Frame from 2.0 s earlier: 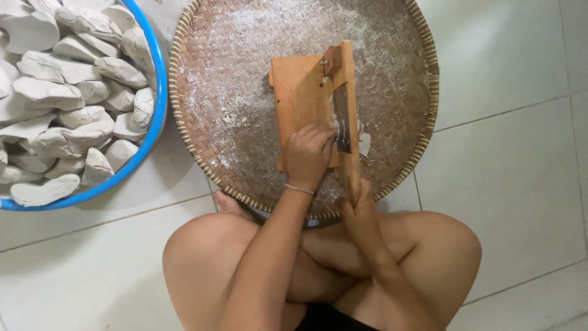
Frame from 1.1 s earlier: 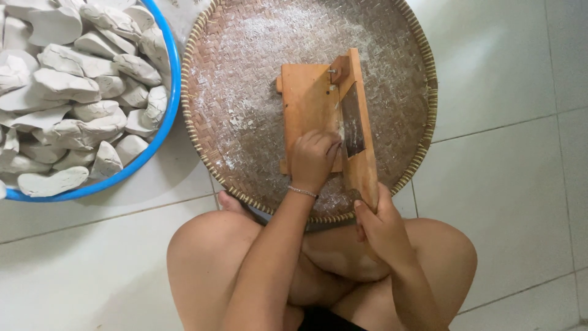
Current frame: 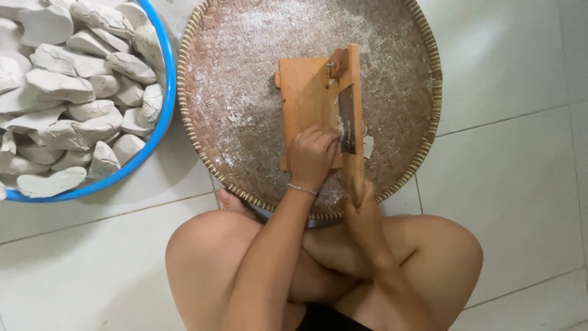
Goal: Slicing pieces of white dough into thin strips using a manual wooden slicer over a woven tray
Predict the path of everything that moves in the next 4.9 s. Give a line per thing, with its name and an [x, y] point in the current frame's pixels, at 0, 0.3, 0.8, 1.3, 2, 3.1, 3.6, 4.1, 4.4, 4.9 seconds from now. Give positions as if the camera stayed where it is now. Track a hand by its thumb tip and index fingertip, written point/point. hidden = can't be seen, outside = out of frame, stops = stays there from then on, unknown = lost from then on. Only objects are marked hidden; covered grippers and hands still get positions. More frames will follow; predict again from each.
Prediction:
small white dough stub: [339, 131] [339, 130] [342, 133] [339, 131] [339, 133] [339, 131] [337, 124] [335, 124] [335, 124] [393, 94]
left hand: [336, 138]/[339, 137] [337, 138]/[338, 138] [337, 138]/[340, 138] [337, 137]/[333, 136] [338, 136]/[330, 138] [341, 141]/[336, 125] [338, 136]/[334, 116] [337, 129]/[333, 115] [337, 129]/[335, 116] [384, 107]/[393, 94]
right hand: [343, 195]/[355, 179] [344, 198]/[357, 179] [355, 201]/[361, 182] [350, 199]/[360, 185] [347, 199]/[357, 179] stops

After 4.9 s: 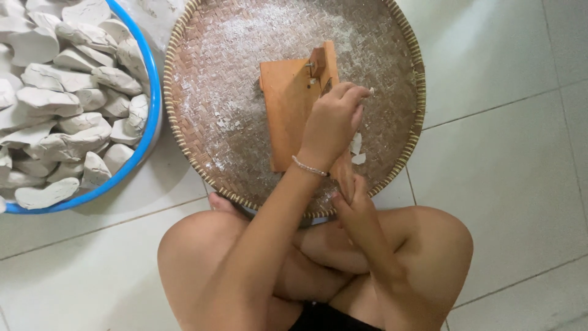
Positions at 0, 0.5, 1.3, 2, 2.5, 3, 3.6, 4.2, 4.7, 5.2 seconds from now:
small white dough stub: [370, 91] [344, 68] stops
flat oval white dough piece: hidden hidden outside outside outside outside [294, 134] [311, 131] stops
left hand: [362, 104]/[369, 91] [294, 130]/[298, 118] [41, 200]/[24, 185] [36, 163]/[30, 147] [24, 126]/outside outside [290, 146]/[289, 128] [303, 140]/[303, 130] [312, 134]/[316, 121] [316, 134]/[315, 125]

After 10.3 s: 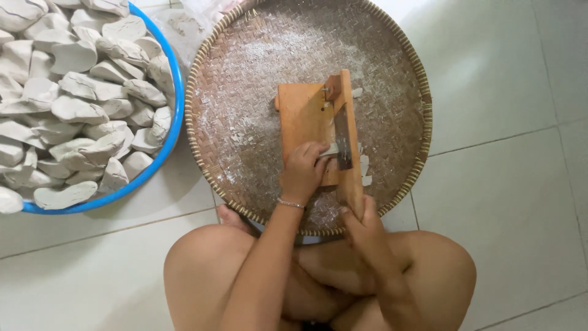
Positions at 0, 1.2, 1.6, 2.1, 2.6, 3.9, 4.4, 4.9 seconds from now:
right hand: [342, 209]/[353, 199] [341, 208]/[350, 199] [341, 209]/[359, 191] [352, 208]/[364, 186] [341, 208]/[353, 194] [350, 208]/[357, 190] [341, 209]/[354, 193] [339, 208]/[351, 193]

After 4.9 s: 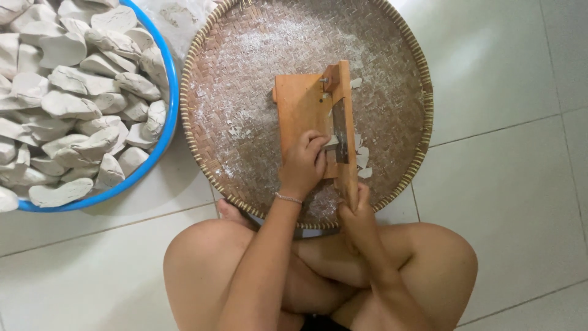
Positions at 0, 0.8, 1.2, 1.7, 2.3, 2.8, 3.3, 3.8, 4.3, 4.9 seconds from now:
right hand: [339, 202]/[351, 186] [351, 200]/[359, 184] [341, 203]/[353, 187] [341, 203]/[352, 186] [357, 200]/[360, 180] [350, 207]/[354, 188] [341, 206]/[350, 187] [344, 207]/[354, 188] [355, 202]/[357, 185] [346, 204]/[353, 191]

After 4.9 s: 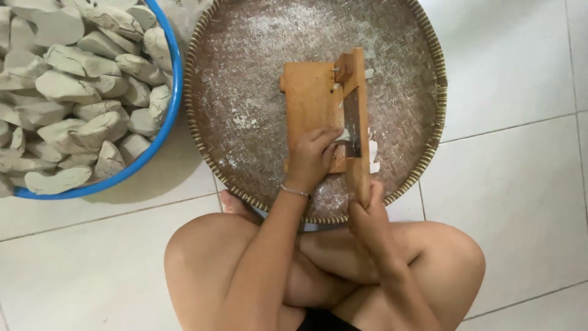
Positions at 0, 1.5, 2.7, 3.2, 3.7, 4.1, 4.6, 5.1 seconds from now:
left hand: [336, 144]/[344, 133] [333, 149]/[334, 143] [336, 146]/[335, 141] stops
right hand: [353, 201]/[361, 187] [365, 205]/[371, 188] [354, 199]/[362, 187] [361, 205]/[365, 186] [363, 203]/[371, 184] [350, 201]/[364, 185] [347, 200]/[359, 183] [355, 205]/[361, 190]

